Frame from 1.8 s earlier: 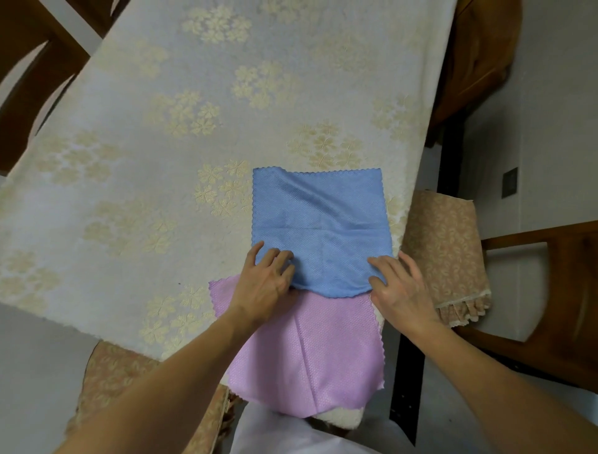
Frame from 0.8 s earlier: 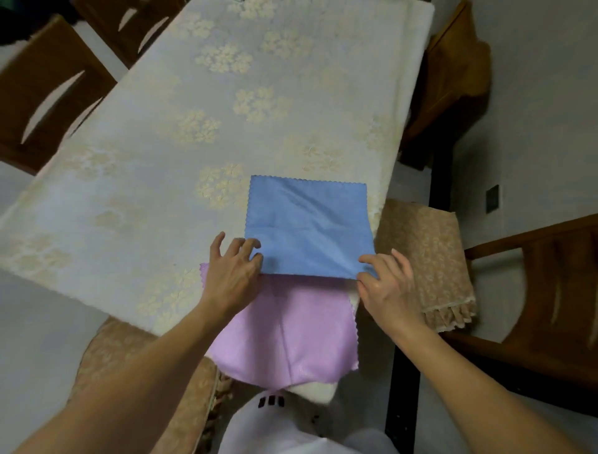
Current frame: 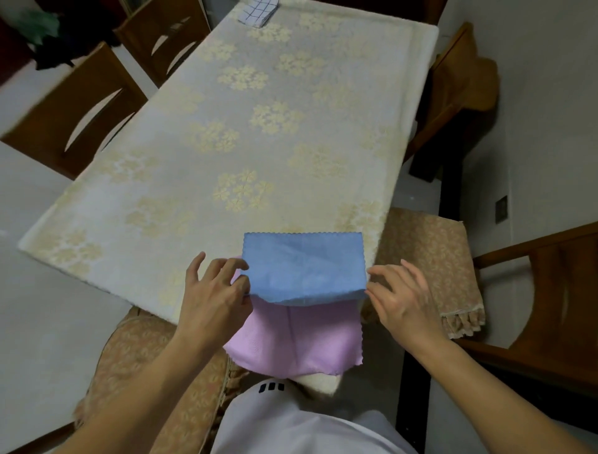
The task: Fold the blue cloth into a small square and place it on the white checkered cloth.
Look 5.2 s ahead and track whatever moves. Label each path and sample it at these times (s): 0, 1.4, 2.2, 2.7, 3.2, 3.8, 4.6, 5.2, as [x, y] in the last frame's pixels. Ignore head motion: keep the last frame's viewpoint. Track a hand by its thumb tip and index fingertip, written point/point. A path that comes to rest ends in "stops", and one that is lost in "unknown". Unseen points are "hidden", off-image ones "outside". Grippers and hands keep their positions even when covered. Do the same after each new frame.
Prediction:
blue cloth: [304, 269] [303, 261] [307, 264] [307, 264] [302, 272] [298, 269] [298, 261] [294, 247]
left hand: [236, 296]/[236, 297] [255, 225]/[250, 218] [286, 258]/[275, 229] [291, 253]/[294, 223] [341, 241]/[354, 239] [351, 239]/[361, 236] [359, 230]/[354, 227] [321, 205]/[328, 203]
right hand: [375, 293]/[374, 292] [356, 232]/[355, 228] [323, 255]/[343, 231] [340, 257]/[354, 236] [371, 273]/[378, 269] [368, 274]/[374, 268] [365, 265]/[371, 265] [361, 219]/[360, 219]

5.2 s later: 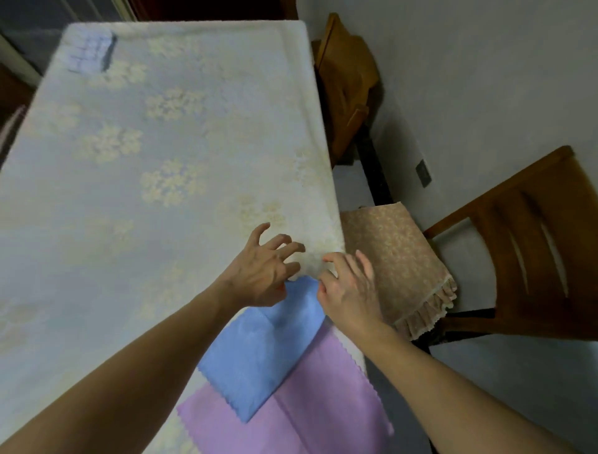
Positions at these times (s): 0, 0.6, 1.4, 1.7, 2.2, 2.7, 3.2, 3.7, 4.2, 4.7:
blue cloth: [264, 344] [275, 222] [322, 409] [329, 433] [313, 400] [301, 375] [299, 368] [299, 369] [299, 369] [294, 359]
left hand: [276, 285]/[281, 277] [235, 191]/[235, 191] outside outside [285, 424]/[280, 425] [254, 364]/[252, 364] [249, 348]/[245, 351] [245, 357]/[240, 349] [254, 352]/[248, 347] [249, 346]/[242, 324]
right hand: [328, 282]/[325, 282] [324, 166]/[322, 169] outside outside [343, 369]/[344, 373] [306, 327]/[308, 327] [302, 322]/[302, 320] [307, 326]/[301, 319] [297, 327]/[300, 315] [297, 316]/[292, 300]

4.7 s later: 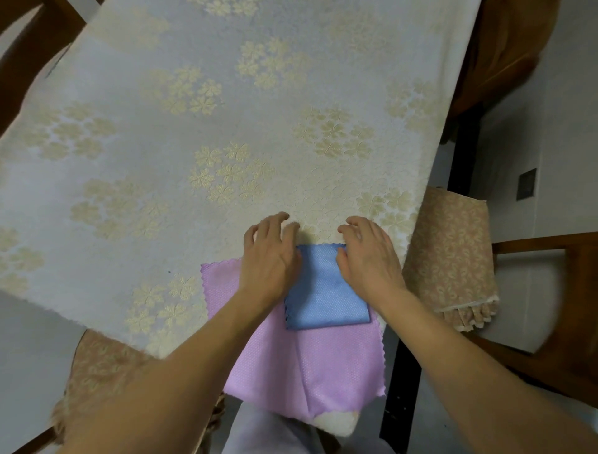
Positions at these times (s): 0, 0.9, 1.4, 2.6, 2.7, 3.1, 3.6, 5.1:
blue cloth: [324, 286] [321, 287] [321, 286] [324, 278] [324, 277] [320, 276] [302, 329] outside
left hand: [288, 253]/[289, 231] [313, 293]/[291, 255] [284, 291]/[280, 287] [287, 265]/[285, 275] [284, 265]/[283, 276] [277, 258]/[279, 267] [244, 325]/[252, 336] outside
right hand: [346, 250]/[346, 234] [328, 286]/[348, 248] [362, 284]/[365, 290] [362, 261]/[362, 276] [363, 260]/[364, 272] [362, 253]/[357, 263] [346, 288]/[346, 301] outside

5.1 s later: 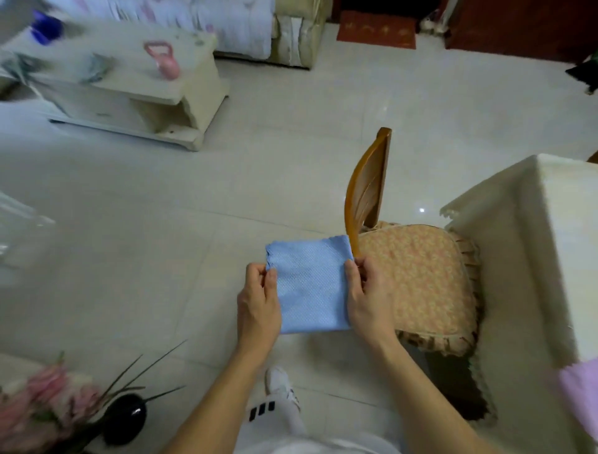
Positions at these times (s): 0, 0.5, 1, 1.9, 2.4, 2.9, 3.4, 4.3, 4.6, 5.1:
blue cloth: [310, 286] [231, 240] [244, 162] [285, 96] [300, 52] [336, 43] [404, 35] [498, 41] [529, 28] [569, 30]
left hand: [270, 271]/[268, 280] [193, 231]/[193, 240] [214, 153]/[213, 161] [263, 85]/[262, 92] [284, 42]/[281, 48] [324, 31]/[320, 38] [395, 22]/[391, 26] [496, 26]/[491, 30] [529, 14]/[520, 19] [570, 17]/[561, 22]
right hand: [348, 263]/[344, 270] [265, 215]/[265, 225] [273, 145]/[272, 154] [312, 87]/[309, 93] [325, 48]/[321, 53] [360, 42]/[355, 46] [428, 41]/[423, 41] [520, 47]/[514, 51] [551, 34]/[544, 38] [593, 35]/[585, 41]

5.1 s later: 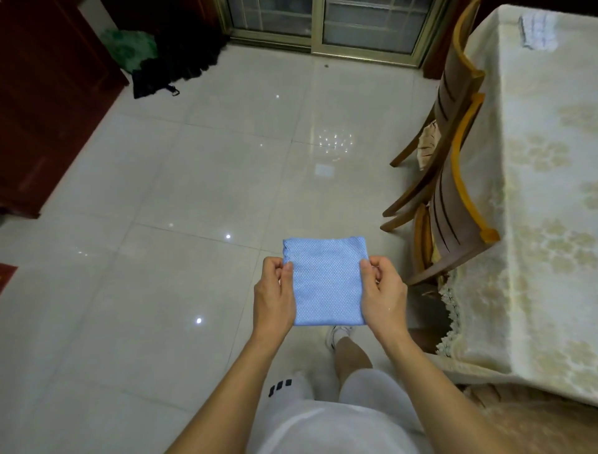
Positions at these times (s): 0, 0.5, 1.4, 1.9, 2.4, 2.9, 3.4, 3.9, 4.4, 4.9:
blue cloth: [326, 281] [366, 171] [364, 86] [347, 40] [363, 8] outside outside outside outside outside
left hand: [288, 264]/[288, 274] [334, 160]/[334, 171] [339, 76]/[338, 87] [325, 35]/[324, 42] [343, 3]/[343, 8] outside outside outside outside outside
right hand: [363, 261]/[361, 267] [396, 155]/[393, 165] [390, 79]/[388, 86] [372, 36]/[369, 43] [387, 5]/[383, 12] outside outside outside outside outside

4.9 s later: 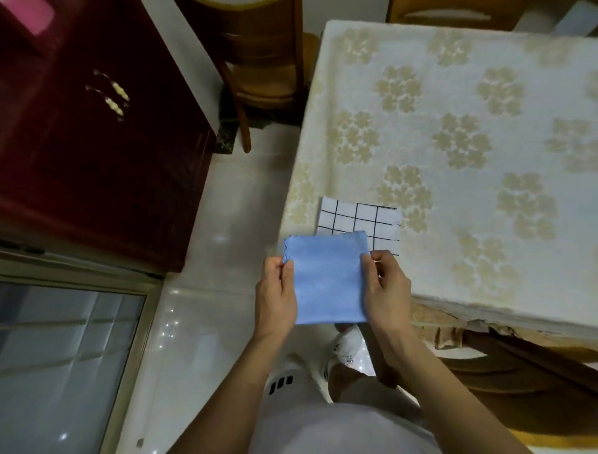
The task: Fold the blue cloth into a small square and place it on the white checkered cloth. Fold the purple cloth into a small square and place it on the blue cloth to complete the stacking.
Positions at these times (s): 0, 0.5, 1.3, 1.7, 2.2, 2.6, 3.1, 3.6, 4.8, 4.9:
blue cloth: [327, 278] [368, 249] [365, 216] [362, 217] [359, 222] [357, 224] [368, 227] stops
left hand: [288, 263]/[288, 271] [335, 229]/[332, 241] [338, 199]/[336, 202] [339, 198]/[336, 203] [335, 202]/[331, 204] [332, 208]/[326, 211] [346, 164]/[335, 157] [372, 123]/[361, 88] [462, 223]/[461, 169] [465, 251]/[466, 194]
right hand: [367, 257]/[364, 269] [410, 230]/[408, 240] [401, 206]/[401, 209] [396, 208]/[397, 214] [391, 213]/[393, 219] [390, 217]/[393, 222] [407, 181]/[412, 174] [447, 126]/[465, 96] [553, 239]/[589, 198] [559, 277]/[594, 235]

